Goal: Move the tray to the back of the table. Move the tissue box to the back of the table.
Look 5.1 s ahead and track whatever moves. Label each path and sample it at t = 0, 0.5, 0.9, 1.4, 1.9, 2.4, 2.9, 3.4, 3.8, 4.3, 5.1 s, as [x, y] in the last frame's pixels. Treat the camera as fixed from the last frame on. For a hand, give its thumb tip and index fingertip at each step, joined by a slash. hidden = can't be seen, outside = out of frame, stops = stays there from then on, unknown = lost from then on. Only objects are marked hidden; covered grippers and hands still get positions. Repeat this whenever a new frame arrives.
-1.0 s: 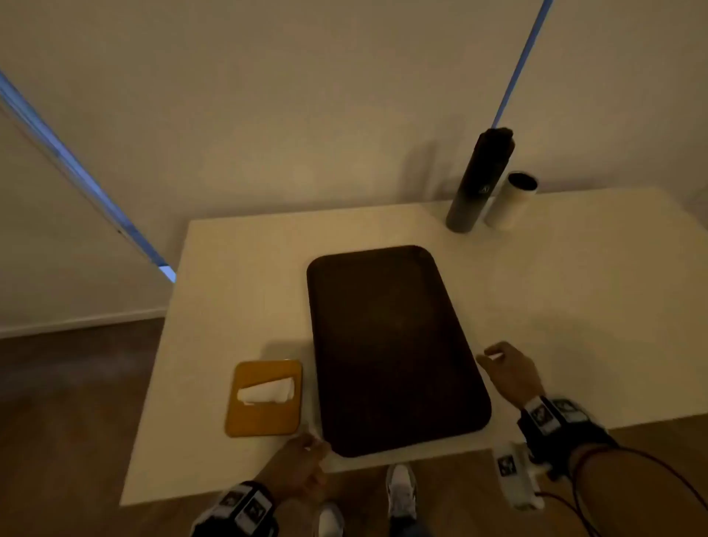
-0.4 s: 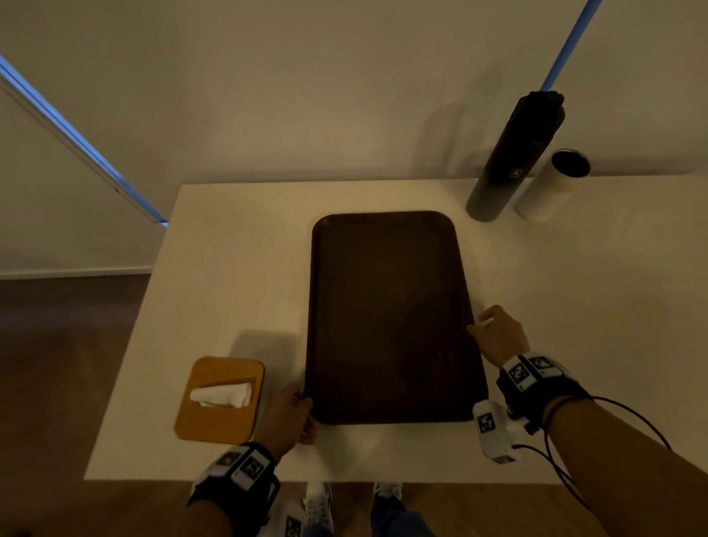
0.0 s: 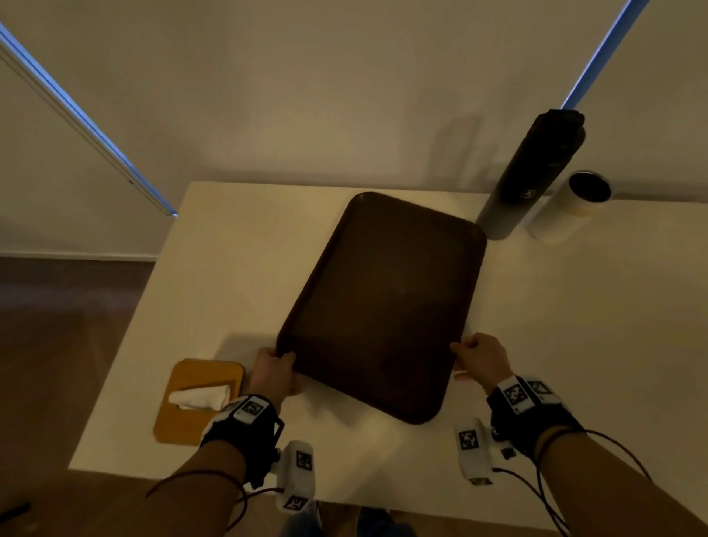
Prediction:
dark brown tray: [387, 301] [365, 291] [361, 267] [351, 252] [354, 242] [354, 242] [354, 242] [352, 241] [358, 239] stops
orange-topped tissue box: [199, 401] [199, 401] [199, 401] [199, 401] [199, 401] [199, 401] [199, 401] [199, 401] [199, 401] [199, 401] [195, 348]
left hand: [291, 354]/[288, 355] [304, 357]/[309, 359] [274, 310]/[270, 307] [249, 265]/[255, 249] [254, 247]/[259, 230] [254, 245]/[259, 228] [254, 246]/[258, 228] [256, 242]/[257, 225] [229, 244]/[232, 244] [169, 363]/[179, 361] [157, 315]/[177, 315]
right hand: [452, 345]/[456, 350] [420, 343]/[417, 349] [454, 301]/[453, 304] [441, 305]/[447, 308] [435, 301]/[441, 305] [435, 301]/[440, 304] [435, 300]/[441, 303] [436, 297]/[444, 303] [429, 291]/[433, 306] [266, 391]/[280, 383] [206, 362]/[228, 352]

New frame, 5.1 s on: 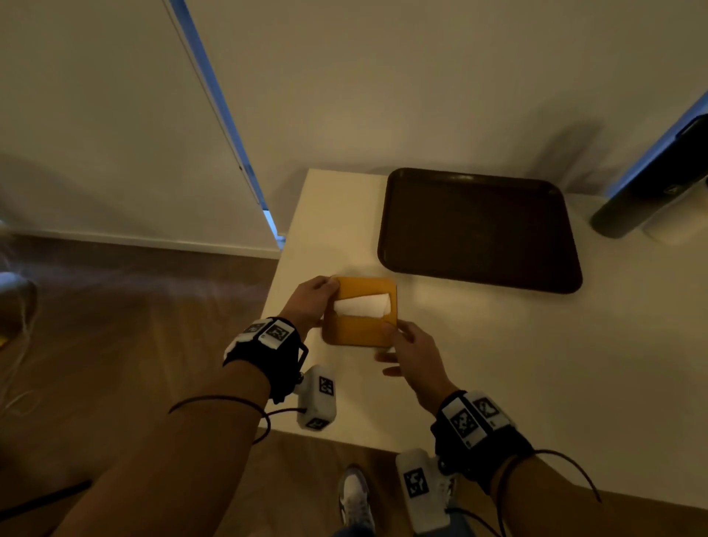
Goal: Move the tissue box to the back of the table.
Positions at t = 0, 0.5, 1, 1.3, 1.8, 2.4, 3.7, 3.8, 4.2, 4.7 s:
orange-topped tissue box: [361, 311] [344, 216] [340, 181] [335, 176] [335, 171] [333, 169] [327, 161] stops
left hand: [337, 276]/[342, 280] [323, 186]/[326, 194] [322, 157]/[322, 169] [318, 154]/[319, 164] [303, 176]/[301, 178] [311, 182]/[309, 181] [306, 176]/[306, 174] [306, 176]/[306, 174] [306, 177]/[306, 175] [280, 193]/[287, 198]
right hand: [388, 321]/[390, 317] [365, 217]/[367, 223] [355, 180]/[360, 189] [348, 174]/[354, 185] [359, 176]/[375, 178] [351, 182]/[355, 177] [344, 176]/[348, 171] [345, 176]/[349, 171] [345, 175]/[350, 171] [364, 188]/[367, 188]

